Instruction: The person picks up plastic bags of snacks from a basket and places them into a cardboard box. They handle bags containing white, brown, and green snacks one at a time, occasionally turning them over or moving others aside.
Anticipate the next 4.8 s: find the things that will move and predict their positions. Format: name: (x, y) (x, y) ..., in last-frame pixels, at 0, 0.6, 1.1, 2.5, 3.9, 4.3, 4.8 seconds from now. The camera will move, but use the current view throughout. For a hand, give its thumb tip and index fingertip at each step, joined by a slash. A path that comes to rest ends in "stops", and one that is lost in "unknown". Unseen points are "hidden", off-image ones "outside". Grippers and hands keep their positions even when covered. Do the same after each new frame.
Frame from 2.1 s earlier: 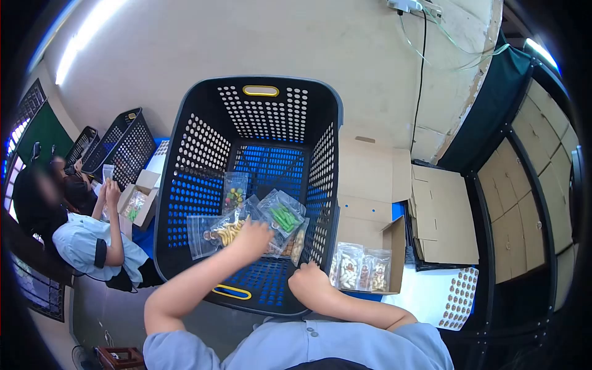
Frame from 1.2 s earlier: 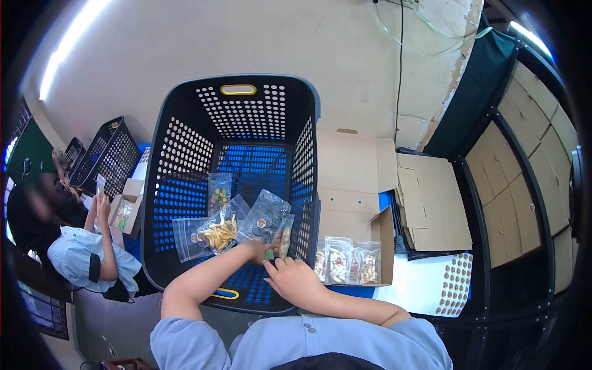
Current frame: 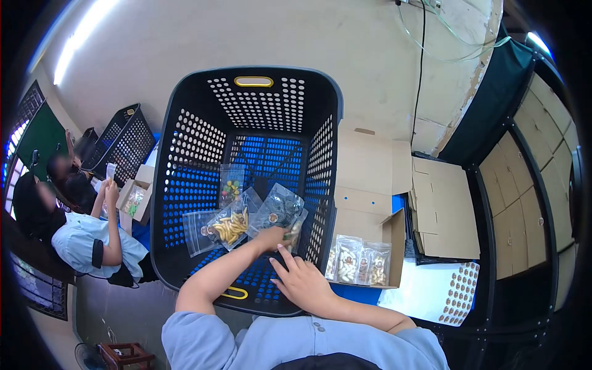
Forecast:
black perforated plastic basket: (252, 185) (252, 174) (254, 166) stops
clear bag of green snacks: (286, 237) (237, 199) (224, 201) (316, 280) (397, 270) (372, 281) (343, 280)
clear bag of pale beige snacks: (296, 231) (270, 226) stops
left hand: (292, 242)/(288, 233) (237, 204)/(248, 187) (236, 205)/(226, 190) (321, 270)/(322, 255) (373, 276)/(373, 250) (347, 266)/(354, 259) (358, 292)/(343, 233)
right hand: (277, 281)/(278, 261) (277, 263)/(277, 247) (279, 222)/(281, 211) (333, 273)/(330, 260) (371, 264)/(382, 248) (376, 260)/(369, 259) (355, 278)/(349, 241)

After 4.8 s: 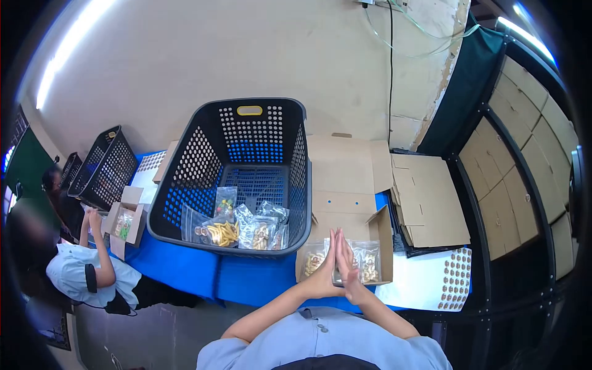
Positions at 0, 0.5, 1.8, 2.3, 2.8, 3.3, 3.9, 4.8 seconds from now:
black perforated plastic basket: (239, 178) (239, 178) (239, 178) (239, 178) (233, 188) (231, 201) (229, 196) (244, 177)
clear bag of green snacks: (335, 260) (348, 272) (361, 264) (363, 259) stops
clear bag of pale beige snacks: (262, 233) (262, 233) (262, 233) (262, 233) (262, 233) (260, 243) (230, 231) (221, 238)
left hand: (353, 285)/(331, 232) (338, 268)/(347, 262) (334, 281)/(333, 269) (307, 260)/(322, 257) (262, 279)/(270, 269) (253, 252)/(251, 244) (222, 248)/(214, 231) (242, 237)/(223, 230)
right hand: (348, 270)/(338, 237) (344, 262)/(342, 261) (358, 255)/(360, 256) (375, 247)/(376, 240) (310, 230)/(302, 214) (287, 283)/(285, 273) (286, 261)/(283, 248) (311, 211)/(311, 194)

